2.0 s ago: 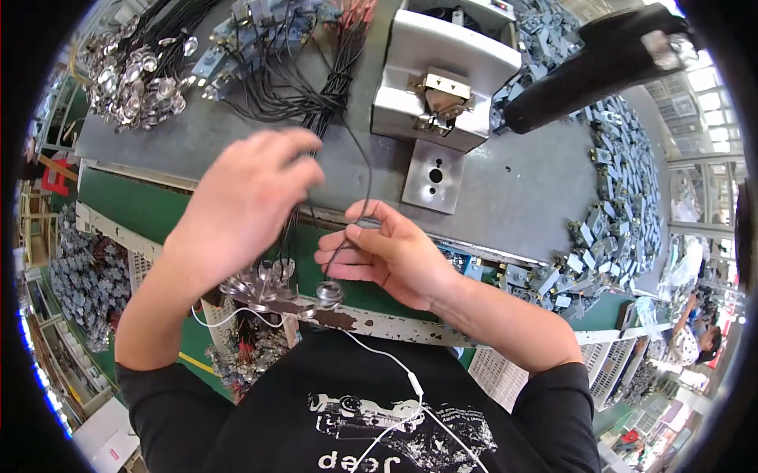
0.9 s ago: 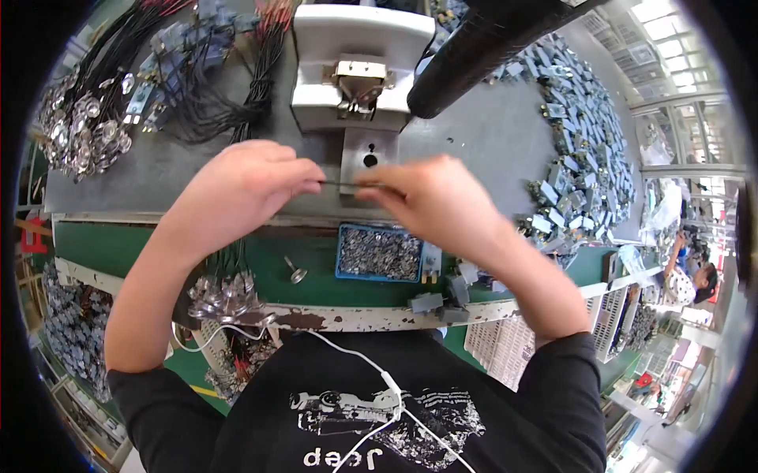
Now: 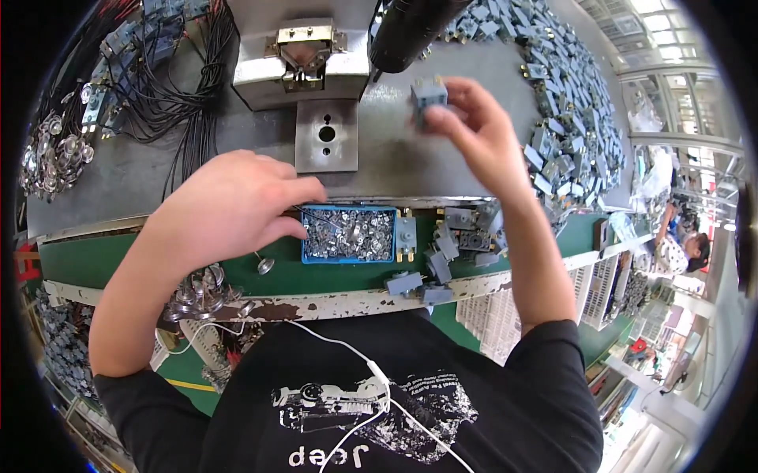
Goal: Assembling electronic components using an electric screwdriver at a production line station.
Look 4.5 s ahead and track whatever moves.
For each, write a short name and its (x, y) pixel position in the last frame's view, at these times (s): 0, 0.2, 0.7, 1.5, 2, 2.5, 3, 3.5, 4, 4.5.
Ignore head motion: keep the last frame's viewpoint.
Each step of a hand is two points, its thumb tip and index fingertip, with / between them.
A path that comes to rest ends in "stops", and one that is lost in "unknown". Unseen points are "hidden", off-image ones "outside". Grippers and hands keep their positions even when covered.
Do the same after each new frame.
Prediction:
black wire with metal disc: (338, 231) (362, 231) (350, 247) (356, 241) (376, 179) (342, 159) (365, 164) (366, 178) (328, 195) (329, 135)
blue-grey switch housing: (429, 101) (399, 140) (334, 128) (327, 135) (320, 127) (320, 127) (320, 127) (320, 127) (320, 127) (328, 129)
left hand: (300, 225)/(301, 207) (303, 222)/(306, 210) (291, 237)/(298, 228) (303, 234)/(308, 221) (309, 190)/(310, 174) (280, 176)/(287, 159) (306, 183)/(305, 171) (297, 183)/(324, 177) (304, 227)/(309, 210) (316, 154)/(316, 132)
right hand: (426, 112)/(428, 81) (405, 150)/(405, 114) (334, 157)/(319, 116) (341, 157)/(324, 109) (365, 205)/(364, 148) (355, 146)/(336, 113) (390, 134)/(359, 129) (371, 183)/(348, 142) (349, 194)/(344, 179) unknown

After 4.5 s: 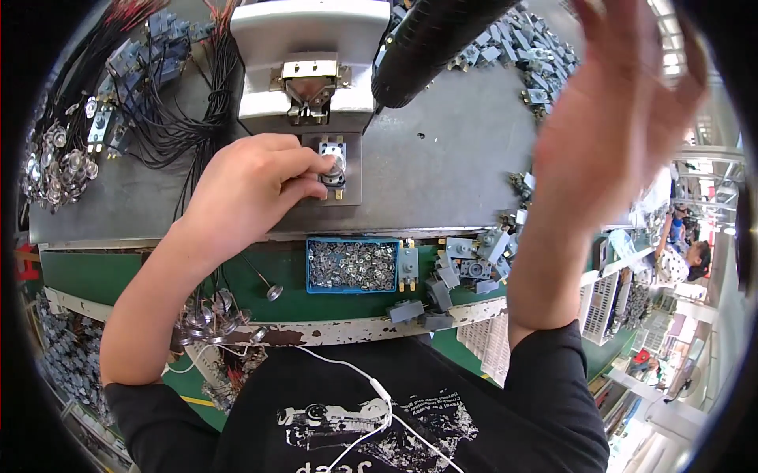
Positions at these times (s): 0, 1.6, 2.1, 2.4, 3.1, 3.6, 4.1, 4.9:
black electric screwdriver: (438, 35) outside outside (379, 1) (398, 22) (329, 114) (451, 66) outside
left hand: (321, 188)/(320, 166) (335, 195)/(325, 175) (329, 193)/(315, 178) (328, 191)/(312, 174) (327, 190)/(316, 173) (315, 190)/(314, 169) (342, 283)/(347, 277) (345, 280)/(347, 276)
right hand: outside outside outside (238, 15)/outside (260, 42)/outside (300, 11)/outside (452, 15)/outside outside

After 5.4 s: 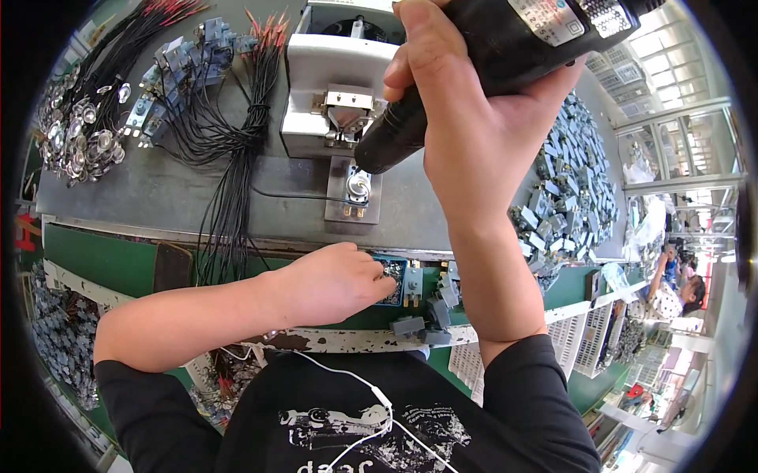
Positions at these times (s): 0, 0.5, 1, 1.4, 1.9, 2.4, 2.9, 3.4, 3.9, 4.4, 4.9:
black electric screwdriver: (497, 53) (508, 67) (574, 135) (541, 128) (486, 85) (511, 96) (516, 122) (460, 79) stops
black wire with metal disc: (359, 186) (359, 186) (361, 188) (358, 191) (351, 192) (351, 196) (356, 206) hidden hidden hidden hidden
blue-grey switch housing: (358, 187) (358, 187) (361, 182) (359, 188) (353, 195) (352, 200) (356, 203) hidden hidden hidden hidden
blue-grey switch housing: (413, 283) (413, 283) (413, 283) (413, 283) (413, 283) (413, 283) (413, 283) (409, 282) (430, 247) (360, 204) (370, 197)
left hand: (361, 296)/(366, 291) (348, 272)/(364, 269) (350, 209)/(346, 200) (354, 208)/(352, 184) (355, 209)/(357, 174) (359, 212)/(359, 174) (350, 220)/(365, 192) (172, 36)/(171, 9) (211, 277)/(201, 260) (230, 292)/(217, 278) (267, 274)/(289, 250)
right hand: (365, 27)/outside (437, 35)/(510, 13) (512, 112)/(591, 81) (486, 98)/(600, 61) (375, 107)/(385, 76) (340, 140)/(390, 44) (495, 76)/(507, 39) (407, 310)/(404, 290) (446, 259)/(447, 251) (363, 188)/(351, 180) (361, 213)/(359, 172)

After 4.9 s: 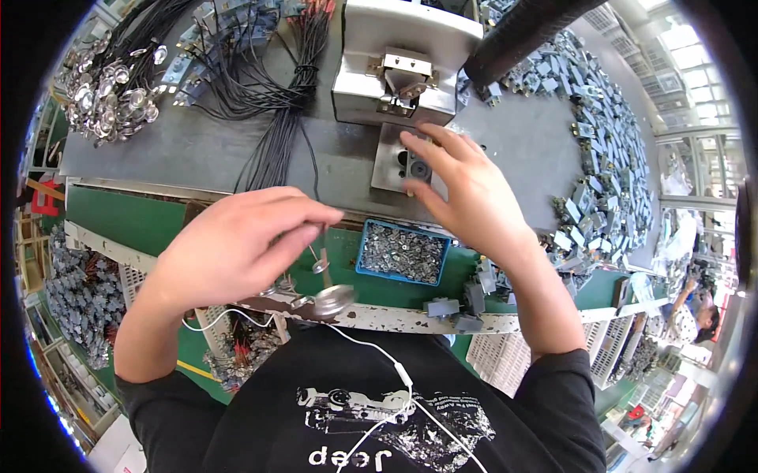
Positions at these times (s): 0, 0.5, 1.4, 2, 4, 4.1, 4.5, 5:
blue-grey switch housing: (419, 169) (416, 165) (409, 155) stops
black wire with metal disc: (334, 300) (377, 295) (463, 218) (436, 194) (420, 189) (416, 193) (424, 198) (400, 199)
left hand: (306, 238)/(332, 215) (338, 240)/(348, 226) (370, 205)/(392, 192) (344, 180)/(385, 169) (366, 193)/(373, 182) (362, 193)/(370, 182) (370, 200)/(380, 188) (357, 212)/(375, 216)
right hand: (408, 185)/(410, 143) (405, 196)/(410, 148) (439, 240)/(433, 211) (434, 199)/(416, 160) (418, 205)/(424, 145) (418, 210)/(415, 153) (421, 207)/(404, 177) (405, 194)/(387, 182)

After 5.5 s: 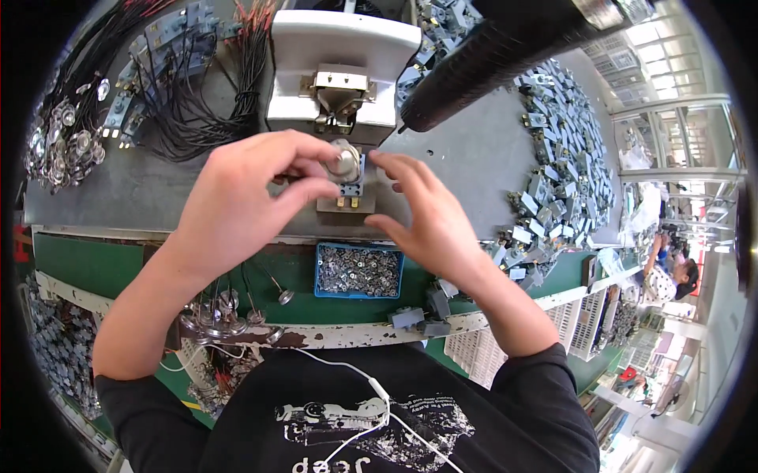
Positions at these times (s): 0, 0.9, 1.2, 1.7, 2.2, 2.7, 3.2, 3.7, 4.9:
black electric screwdriver: (509, 47) (516, 73) (501, 13) outside (488, 29) (483, 35) (471, 40) (377, 102) outside
black wire with metal disc: (343, 160) (344, 177) (352, 176) stops
left hand: (318, 192)/(327, 156) (332, 197)/(333, 176) (336, 195)/(335, 178) (339, 197)/(336, 180) (336, 196)/(335, 179) (336, 197)/(335, 180) (336, 197)/(335, 178) (334, 201)/(337, 176) (356, 284)/(360, 279)
right hand: (376, 218)/(375, 160) (559, 45)/(597, 19) outside outside outside (362, 14)/outside (350, 31)/outside (336, 34)/outside outside

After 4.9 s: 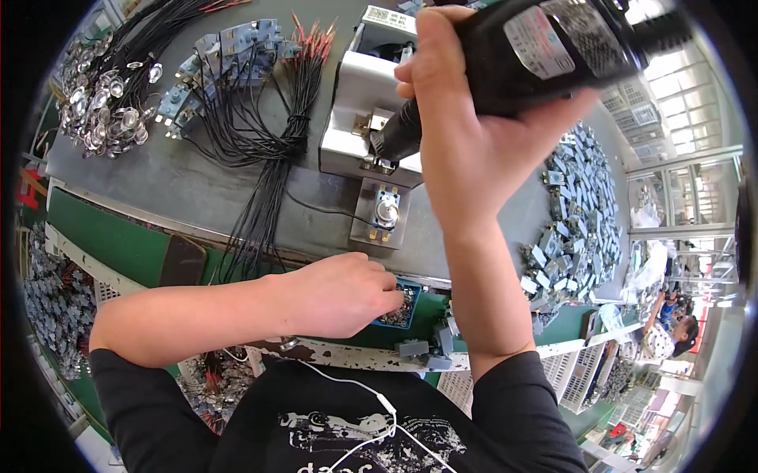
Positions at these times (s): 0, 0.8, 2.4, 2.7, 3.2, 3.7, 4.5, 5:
black electric screwdriver: (515, 65) (579, 174) (523, 143) (530, 163) (544, 180) (572, 137) stops
blue-grey switch housing: (386, 210) (385, 208) (376, 215) (376, 219) (371, 221) hidden hidden hidden
black wire with metal disc: (386, 212) (386, 212) (377, 214) (376, 217) (370, 224) hidden hidden hidden
blue-grey switch housing: hidden hidden hidden hidden hidden (526, 247) (384, 198) (385, 209)
black wire with metal disc: hidden hidden hidden hidden hidden hidden (322, 343) (396, 311)
left hand: (374, 310)/(378, 306) (372, 237)/(368, 228) (377, 230)/(386, 198) (378, 233)/(382, 201) (366, 247)/(383, 215) (230, 33)/(233, 11) (275, 302)/(283, 297) (326, 286)/(337, 281)
right hand: (420, 11)/(524, 1) (538, 122)/(543, 109) (445, 134)/(458, 107) (419, 159)/(435, 130) (555, 132)/(538, 77) (525, 257)/(535, 236) (364, 216)/(373, 195) (388, 233)/(389, 200)

